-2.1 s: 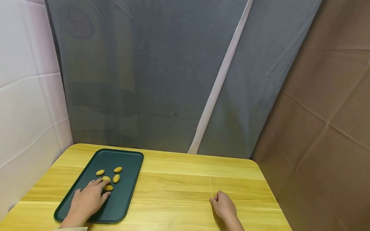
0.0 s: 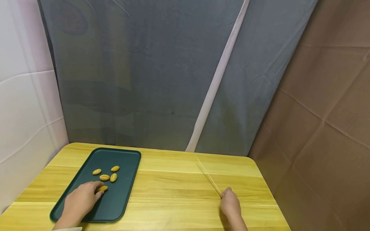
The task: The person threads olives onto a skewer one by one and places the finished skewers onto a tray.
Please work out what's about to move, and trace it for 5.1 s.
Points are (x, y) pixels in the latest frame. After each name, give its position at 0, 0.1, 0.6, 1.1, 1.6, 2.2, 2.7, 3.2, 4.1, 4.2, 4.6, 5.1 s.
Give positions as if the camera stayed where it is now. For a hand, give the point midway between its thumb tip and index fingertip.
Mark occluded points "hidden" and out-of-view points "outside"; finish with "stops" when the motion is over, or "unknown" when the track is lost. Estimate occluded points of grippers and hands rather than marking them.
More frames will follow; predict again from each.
thin wooden skewer: (211, 180) (212, 180) (213, 179) (213, 180) (209, 183) (202, 183) (200, 185) (196, 185) (193, 185) (193, 185) (190, 185) (187, 186)
yellow-green olive: (103, 188) (104, 188) (106, 188) (106, 188) (107, 188) (110, 186) (116, 185) (122, 185) (131, 185) (131, 185) (135, 185) (140, 186)
left hand: (98, 189) (99, 189) (102, 189) (102, 188) (102, 188) (105, 187) (112, 186) (117, 185) (126, 186) (127, 186) (130, 186) (136, 186)
right hand: (215, 193) (216, 193) (220, 190) (219, 190) (217, 190) (215, 191) (214, 192) (211, 191) (207, 188) (207, 188) (204, 189) (203, 190)

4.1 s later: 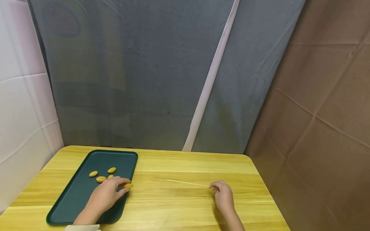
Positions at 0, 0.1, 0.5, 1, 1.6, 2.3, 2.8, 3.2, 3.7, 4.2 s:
thin wooden skewer: (190, 184) (190, 183) (187, 184) (184, 185) (179, 187) (177, 189) stops
yellow-green olive: (128, 185) (128, 185) (132, 185) (137, 187) (142, 188) (146, 190) stops
left hand: (123, 186) (124, 186) (127, 187) (133, 187) (137, 188) (141, 190) stops
right hand: (204, 186) (204, 186) (201, 187) (200, 188) (196, 188) (195, 190) stops

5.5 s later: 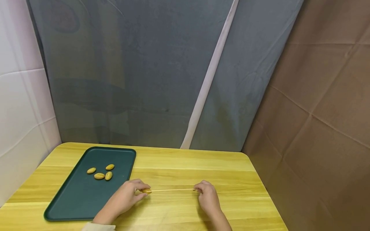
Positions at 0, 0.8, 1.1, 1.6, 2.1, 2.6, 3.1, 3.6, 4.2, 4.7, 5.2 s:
thin wooden skewer: (171, 190) (169, 191) (167, 192) (165, 193) (164, 193) (162, 194) (160, 194) (160, 194) (158, 195) stops
right hand: (189, 189) (188, 190) (187, 190) (186, 190) (184, 191) (182, 191) (182, 192) (182, 192) stops

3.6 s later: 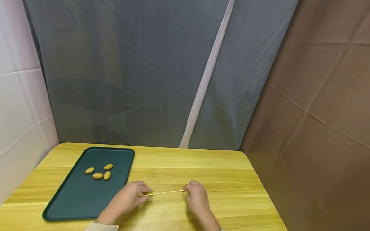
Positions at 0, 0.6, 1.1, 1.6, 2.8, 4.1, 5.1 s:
thin wooden skewer: (158, 193) (157, 194) (156, 194) (155, 195) (152, 196) (149, 198) (145, 199)
right hand: (180, 191) (179, 192) (178, 192) (178, 192) (175, 194) (172, 195) (168, 197)

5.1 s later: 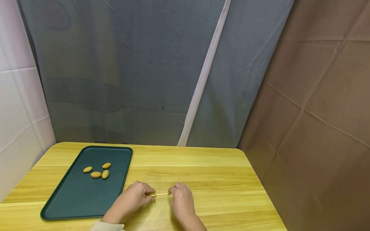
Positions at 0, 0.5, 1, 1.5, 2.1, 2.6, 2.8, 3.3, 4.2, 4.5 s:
yellow-green olive: (151, 195) (152, 195) (152, 196) (151, 195) (153, 196) (153, 197) (154, 197) (156, 196) (161, 195) hidden
left hand: (147, 196) (148, 196) (148, 196) (146, 195) (149, 198) (149, 198) (150, 198) (151, 197) (131, 185) unknown

